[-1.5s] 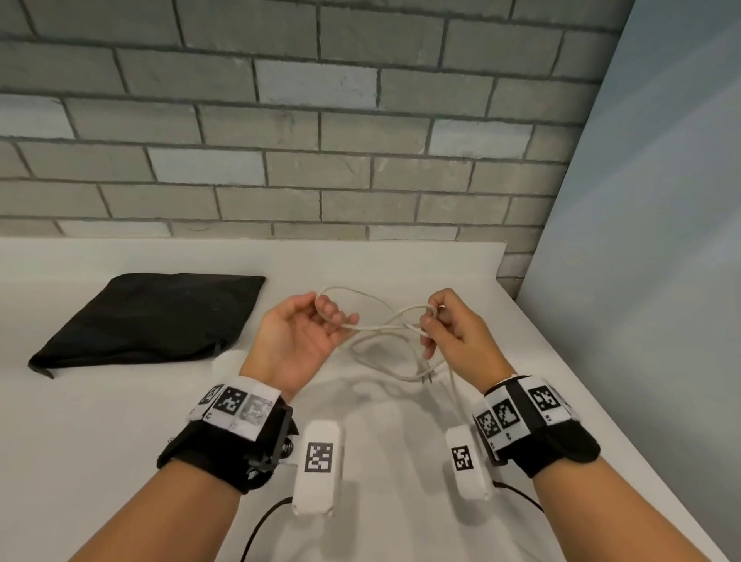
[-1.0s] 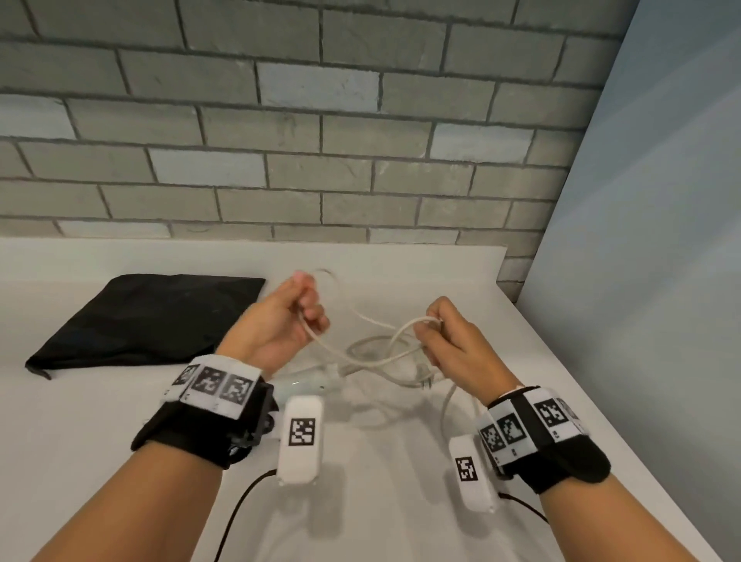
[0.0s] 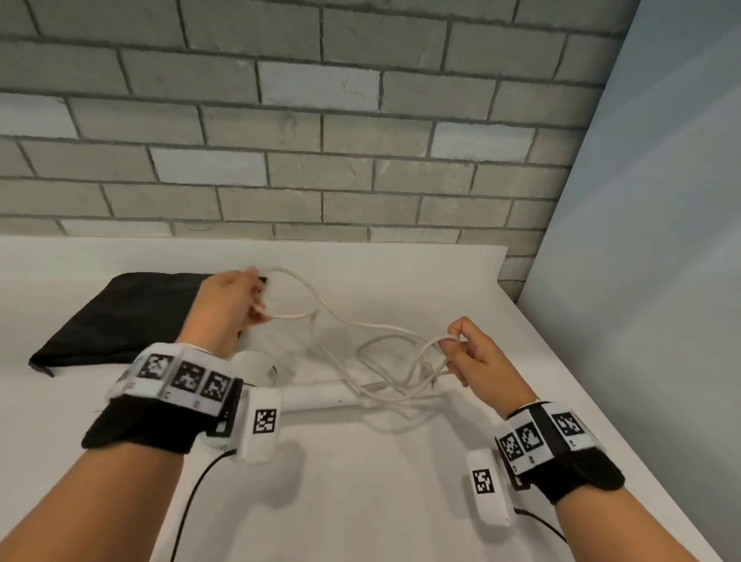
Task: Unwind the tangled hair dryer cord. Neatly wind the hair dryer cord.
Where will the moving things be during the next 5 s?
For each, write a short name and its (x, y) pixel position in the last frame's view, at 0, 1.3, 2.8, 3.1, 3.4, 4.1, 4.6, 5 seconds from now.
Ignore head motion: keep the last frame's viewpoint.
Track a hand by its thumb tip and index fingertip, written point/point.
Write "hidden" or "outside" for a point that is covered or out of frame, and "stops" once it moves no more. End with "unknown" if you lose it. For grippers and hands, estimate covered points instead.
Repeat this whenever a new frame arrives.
white hair dryer with cord: (313, 396) (378, 377) (399, 372) (386, 334) (276, 368) (278, 365) (279, 346) (293, 358)
left hand: (255, 268)/(268, 286) (404, 332)/(411, 339) (413, 348)/(408, 365) (375, 348)/(374, 338) (341, 297)/(334, 318) (302, 248)/(306, 276) (306, 241)/(339, 259) (305, 241)/(313, 253)
right hand: (442, 339)/(452, 347) (409, 331)/(419, 336) (422, 265)/(417, 274) (414, 267)/(405, 267) (415, 318)/(413, 309) (406, 370)/(411, 369) (349, 299)/(335, 272) (360, 285)/(365, 295)

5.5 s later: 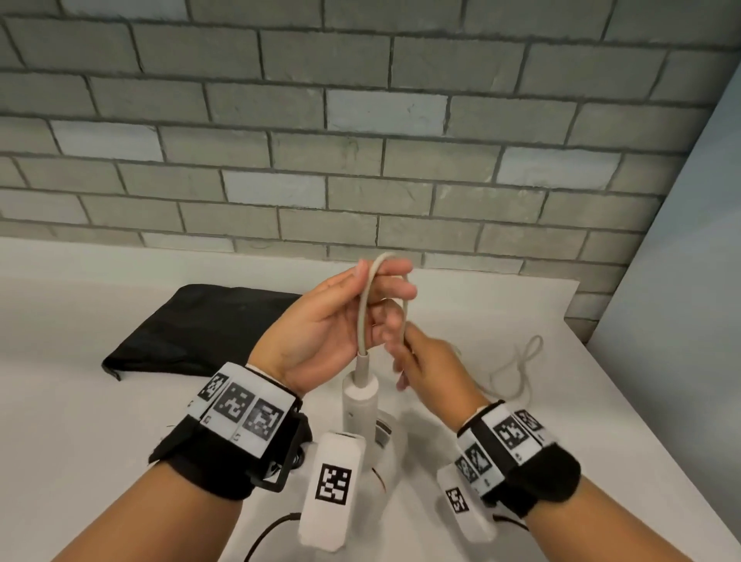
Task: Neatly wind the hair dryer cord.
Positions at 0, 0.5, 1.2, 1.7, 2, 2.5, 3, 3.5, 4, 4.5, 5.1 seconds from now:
white hair dryer with cord: (360, 408) (355, 420) (359, 419) (351, 403) (358, 390) (365, 410) (356, 391) (359, 400) (356, 415) (317, 366) (343, 416)
left hand: (369, 261)/(416, 267) (369, 272)/(388, 305) (386, 278)/(435, 335) (362, 273)/(390, 252) (377, 270)/(390, 248) (426, 320)/(446, 352) (366, 268)/(377, 296) (397, 286)/(415, 329) (376, 287)/(368, 333) (324, 249)/(366, 265) (365, 276)/(360, 319)
right hand: (386, 340)/(392, 348) (383, 381)/(393, 389) (416, 266)/(426, 283) (369, 366)/(375, 381) (418, 378)/(421, 377) (421, 250)/(452, 266) (375, 376)/(384, 384) (430, 275)/(458, 276) (379, 302)/(382, 300) (386, 373)/(387, 380) (384, 270)/(368, 294)

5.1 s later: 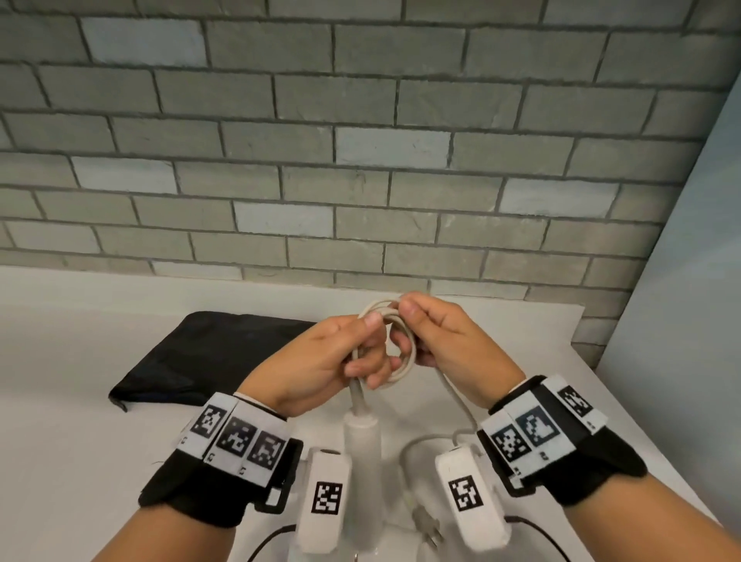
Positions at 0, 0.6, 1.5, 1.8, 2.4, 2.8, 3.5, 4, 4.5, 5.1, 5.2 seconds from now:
white hair dryer with cord: (362, 452) (369, 434) (377, 453) (371, 454) (361, 441) (355, 445) (359, 444) (363, 450) (355, 428) stops
left hand: (382, 310)/(379, 353) (384, 304)/(395, 332) (414, 313)/(410, 327) (419, 317)/(408, 329) (382, 304)/(380, 316) (368, 306)/(368, 323) (377, 305)/(377, 322) (386, 308)/(383, 329) (357, 300)/(371, 317) (354, 296)/(365, 321) (362, 298)/(371, 322)
right hand: (399, 302)/(384, 326) (418, 306)/(395, 309) (430, 344)/(435, 339) (440, 357)/(444, 355) (480, 378)/(467, 394) (513, 399)/(518, 416) (442, 376)/(435, 369) (368, 381)/(376, 398) (546, 348)/(527, 350) (492, 372)/(508, 345) (444, 355)/(446, 325)

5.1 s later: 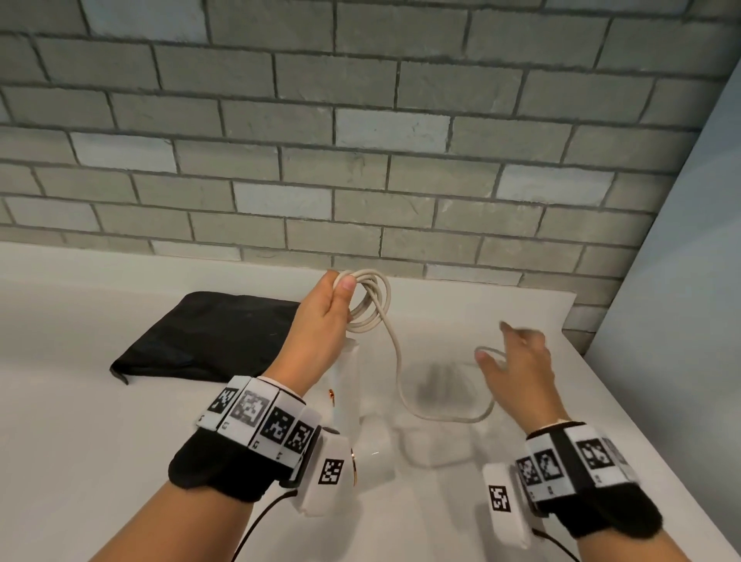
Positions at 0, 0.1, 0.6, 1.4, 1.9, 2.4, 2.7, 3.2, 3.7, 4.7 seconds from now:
white hair dryer with cord: (346, 392) (349, 392) (355, 406) (370, 417) (366, 406) (375, 398) (374, 399) (379, 400) (368, 397) (368, 394)
left hand: (349, 271)/(359, 294) (357, 273)/(366, 295) (361, 277)/(375, 304) (378, 288)/(385, 306) (359, 282)/(363, 300) (370, 276)/(366, 281) (369, 278)/(372, 296) (388, 280)/(387, 297) (363, 273)/(367, 286) (358, 275)/(369, 308)
right hand: (481, 350)/(498, 325) (435, 330)/(438, 303) (432, 324)/(415, 330) (400, 310)/(393, 293) (407, 368)/(407, 329) (482, 370)/(482, 374) (490, 375)/(502, 400) (433, 348)/(433, 354) (463, 390)/(454, 406) (388, 363)/(391, 392)

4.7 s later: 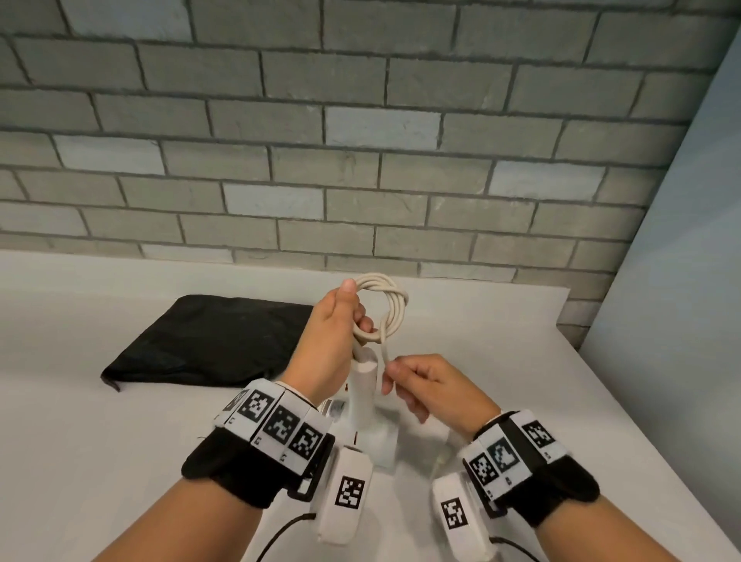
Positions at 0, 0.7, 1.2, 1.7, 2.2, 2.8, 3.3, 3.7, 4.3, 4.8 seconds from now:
white hair dryer with cord: (362, 396) (360, 406) (364, 409) (367, 414) (363, 415) (357, 404) (345, 397) (341, 399) (343, 402) (340, 405)
left hand: (350, 276)/(362, 310) (392, 289)/(394, 313) (400, 292)/(402, 309) (399, 288)/(399, 328) (399, 287)/(397, 321) (394, 287)/(391, 315) (381, 281)/(375, 296) (391, 291)/(375, 295) (384, 293)/(378, 318) (370, 281)/(373, 309)
right hand: (382, 364)/(385, 393) (396, 300)/(383, 330) (403, 316)/(414, 303) (410, 329)/(405, 305) (399, 323)/(413, 338) (451, 323)/(454, 324) (535, 260)/(511, 265) (558, 197)/(542, 175) (424, 290)/(417, 297) (403, 309)/(382, 306)

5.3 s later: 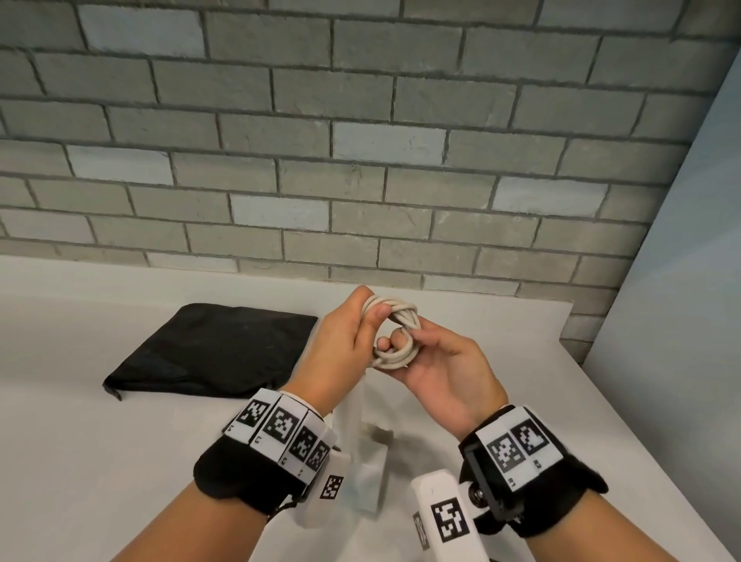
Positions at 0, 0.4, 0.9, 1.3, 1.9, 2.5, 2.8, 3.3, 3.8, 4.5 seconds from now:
white hair dryer with cord: (347, 423) (349, 430) (350, 417) (350, 407) (350, 415) (354, 419) (356, 422) (366, 432) (371, 414) (370, 407)
left hand: (388, 302)/(381, 316) (389, 304)/(379, 318) (373, 290)/(368, 304) (361, 282)/(362, 296) (362, 287)/(368, 309) (366, 294)/(371, 302) (372, 293)/(373, 313) (384, 302)/(392, 309) (386, 294)/(386, 311) (366, 282)/(373, 283)
right hand: (403, 329)/(383, 311) (398, 360)/(397, 330) (439, 345)/(426, 349) (489, 353)/(467, 357) (420, 358)/(415, 373) (381, 333)/(374, 306) (390, 336)/(381, 319) (380, 347)/(388, 314) (455, 341)/(446, 337) (435, 363)/(419, 374)

